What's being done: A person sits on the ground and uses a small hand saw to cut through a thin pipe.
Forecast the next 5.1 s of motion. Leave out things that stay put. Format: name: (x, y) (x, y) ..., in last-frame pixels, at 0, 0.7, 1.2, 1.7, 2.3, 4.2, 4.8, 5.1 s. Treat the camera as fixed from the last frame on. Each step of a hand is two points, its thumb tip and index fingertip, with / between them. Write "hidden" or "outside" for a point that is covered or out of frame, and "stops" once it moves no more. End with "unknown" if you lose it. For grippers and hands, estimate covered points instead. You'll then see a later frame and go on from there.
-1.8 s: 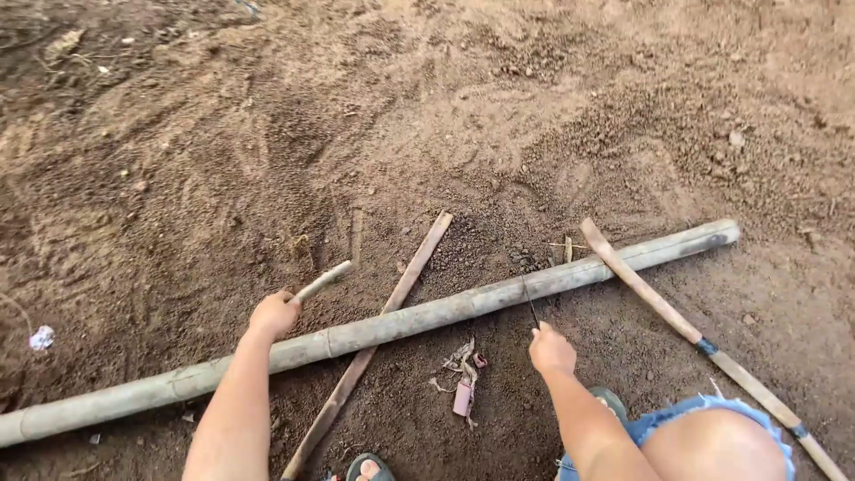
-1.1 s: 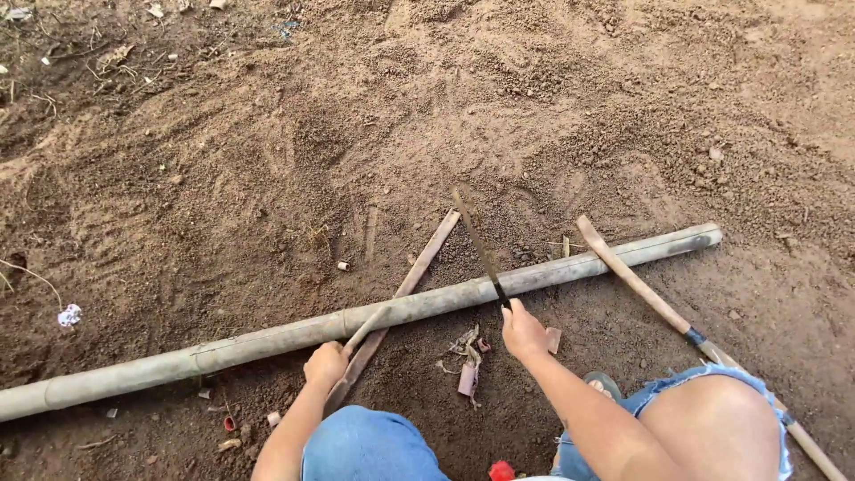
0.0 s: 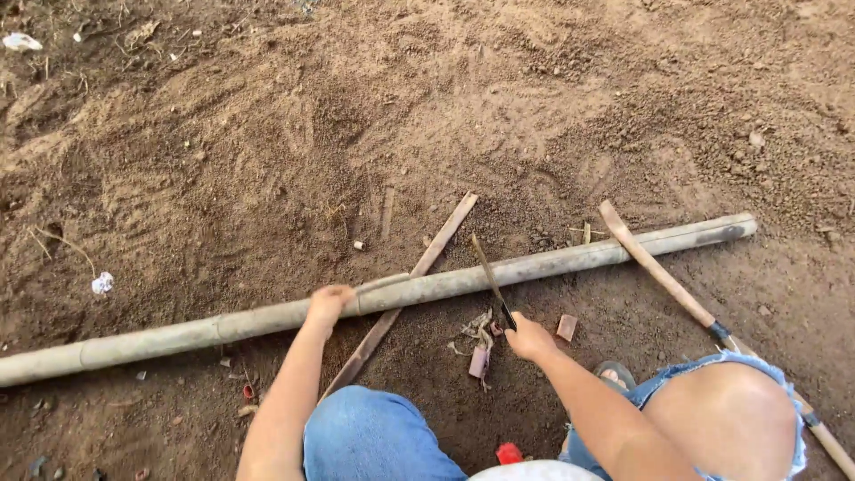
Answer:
short thin grey pipe: (374, 285) (374, 183) (358, 181) (363, 187) (361, 194) (338, 184) (354, 170) (356, 176)
small hand saw with black handle: (494, 285) (466, 210) (423, 220) (438, 202) (454, 184) (401, 198) (403, 199) (425, 188)
left hand: (354, 293)/(349, 289) (353, 206)/(347, 198) (339, 210)/(332, 205) (349, 214)/(340, 209) (345, 223)/(327, 221) (315, 215)/(314, 211) (336, 207)/(333, 206) (341, 205)/(340, 211)
right hand: (513, 330)/(517, 316) (485, 252)/(486, 267) (478, 257)/(471, 244) (475, 248)/(475, 243) (485, 233)/(485, 236) (476, 223)/(473, 216) (476, 237)/(483, 237) (480, 232)/(487, 234)

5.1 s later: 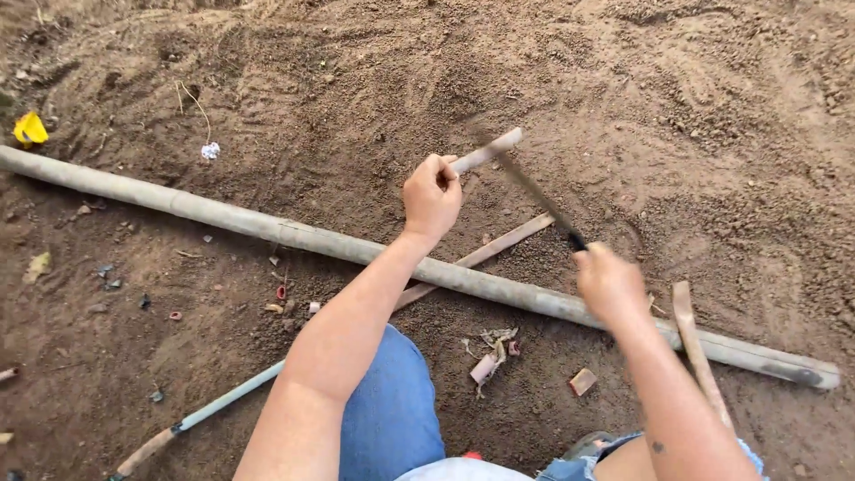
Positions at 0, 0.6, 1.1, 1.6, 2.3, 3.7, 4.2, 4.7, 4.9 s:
short thin grey pipe: (481, 155) (493, 160) (496, 204) (554, 218) (500, 327) (393, 452) (433, 429) (483, 400) (506, 387)
small hand saw with black handle: (537, 196) (569, 196) (733, 168) (657, 185) (604, 202) (834, 346) (828, 340) (756, 317) (708, 287)
left hand: (453, 176)/(451, 180) (411, 192)/(410, 194) (466, 211)/(464, 208) (504, 217)/(490, 208) (538, 257)/(547, 250) (387, 429)/(388, 426) unknown
right hand: (572, 263)/(575, 268) (558, 237)/(552, 239) (638, 238)/(637, 241) (609, 233)/(612, 228) (556, 242)/(544, 249) (759, 395)/(750, 386) (748, 379)/(732, 366) (695, 358)/(671, 346) (654, 347)/(636, 336)

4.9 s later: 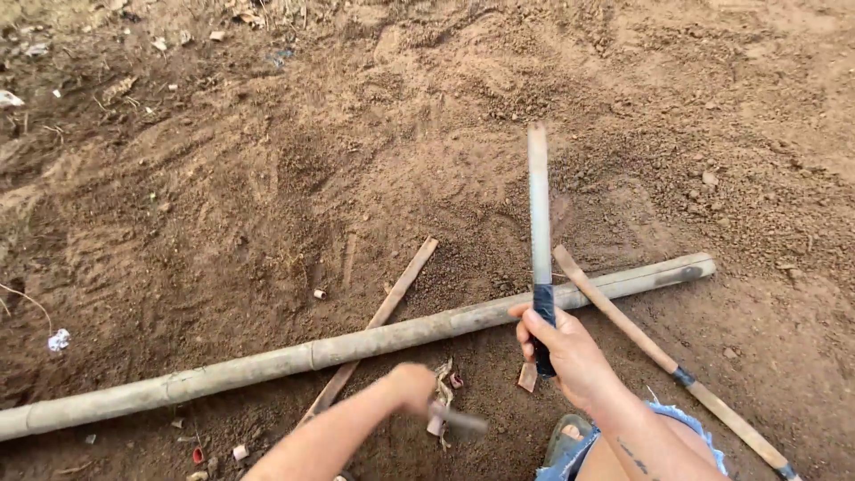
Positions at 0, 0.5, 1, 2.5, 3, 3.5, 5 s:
short thin grey pipe: (452, 417) (474, 300) (448, 280) (423, 295) (420, 298) (413, 307) (311, 269)
small hand saw with black handle: (541, 247) (555, 182) (510, 188) (493, 169) (461, 199) (439, 207) (409, 323)
left hand: (430, 425)/(411, 412) (444, 318)/(442, 301) (414, 312)/(413, 296) (390, 288)/(395, 287) (420, 306)/(418, 291) (420, 318)/(422, 307) (317, 271)/(321, 276)
right hand: (529, 316)/(514, 314) (525, 269)/(524, 258) (498, 266)/(503, 256) (461, 267)/(469, 260) (438, 281)/(445, 272) (427, 290)/(433, 282) (420, 331)/(412, 325)

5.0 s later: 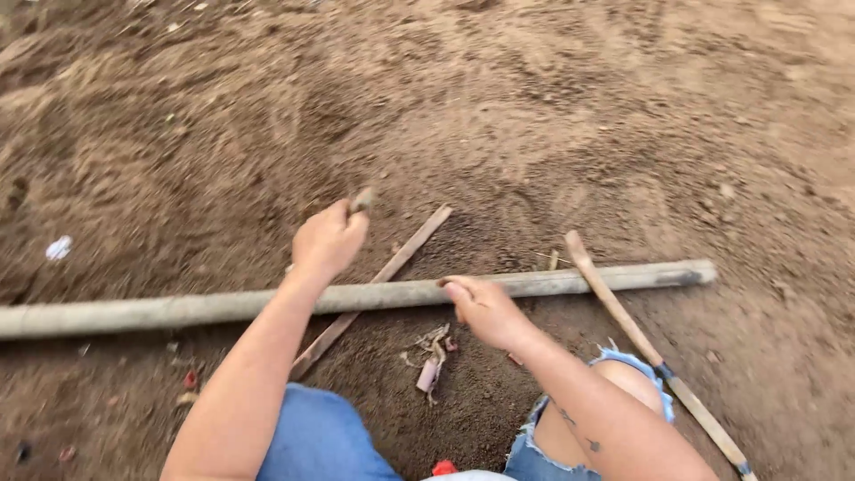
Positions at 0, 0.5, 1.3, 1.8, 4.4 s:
short thin grey pipe: (350, 214) (358, 224) (374, 221) (457, 270) (485, 272)
small hand saw with black handle: (441, 282) (449, 278) (415, 207) (496, 188) (538, 163)
left hand: (359, 216)/(356, 223) (368, 234)/(360, 220) (378, 245)/(378, 227) (443, 292)/(451, 269) unknown
right hand: (452, 290)/(441, 284) (457, 285)/(449, 280) (461, 277)/(451, 265) (489, 241)/(488, 239) (515, 236)/(511, 235)

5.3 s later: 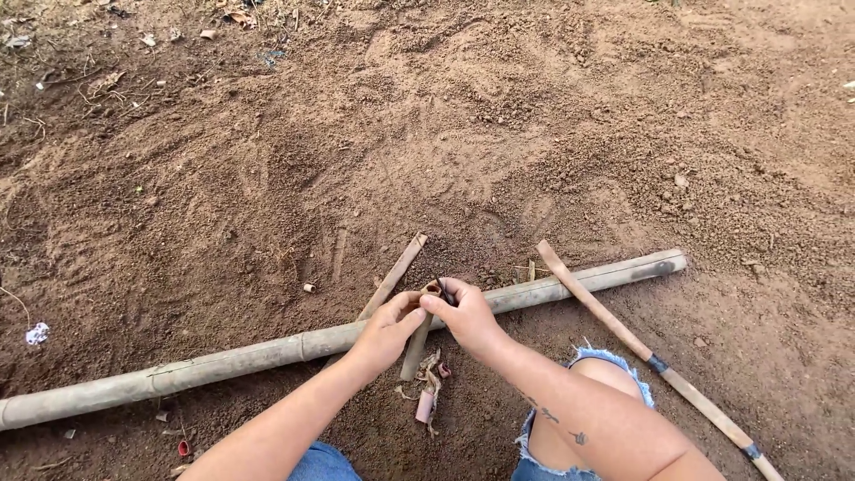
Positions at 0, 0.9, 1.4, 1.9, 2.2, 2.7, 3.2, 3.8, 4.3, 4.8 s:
short thin grey pipe: (418, 337) (318, 283) (299, 275) (299, 275) (312, 280) (323, 289) (316, 284) (311, 277) (307, 277) (325, 276)
small hand saw with black handle: (436, 274) (388, 217) (367, 245) (366, 249) (379, 239) (375, 254) (374, 284) (362, 272) stops
left hand: (421, 315)/(429, 300) (322, 233)/(330, 239) (283, 228)/(315, 238) (286, 245)/(301, 237) (313, 258)/(314, 240) (330, 270)/(322, 251) (320, 254)/(333, 263) (325, 270)/(321, 263) (325, 271)/(323, 272) (337, 277)/(334, 274)
right hand: (420, 298)/(422, 293) (437, 300)/(420, 281) (438, 307)/(418, 294) (438, 308)/(420, 295) (436, 303)/(421, 288) (426, 318)/(413, 298) (423, 316)/(411, 305) (429, 332)/(406, 290) stops

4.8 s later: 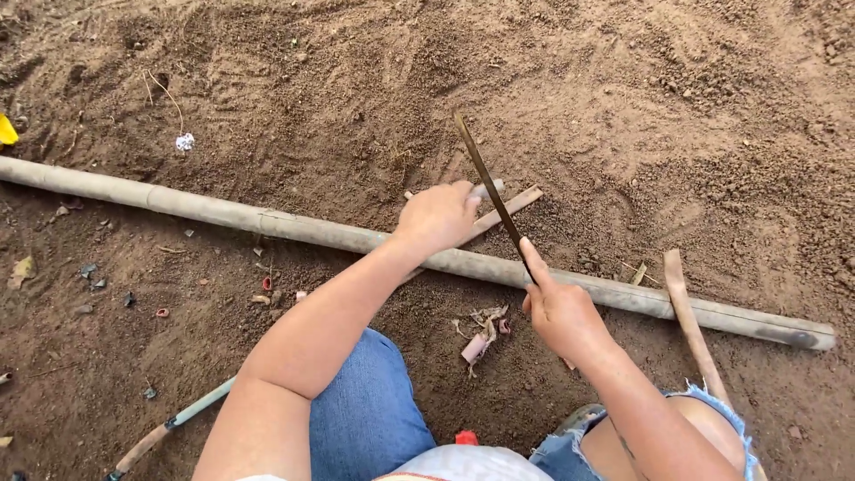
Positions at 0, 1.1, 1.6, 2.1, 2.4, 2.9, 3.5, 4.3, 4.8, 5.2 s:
left hand: (468, 201)/(462, 197) (467, 205)/(462, 197) (473, 202)/(466, 197) (481, 204)/(473, 211) (481, 201)/(474, 210) (474, 208)/(466, 209) stops

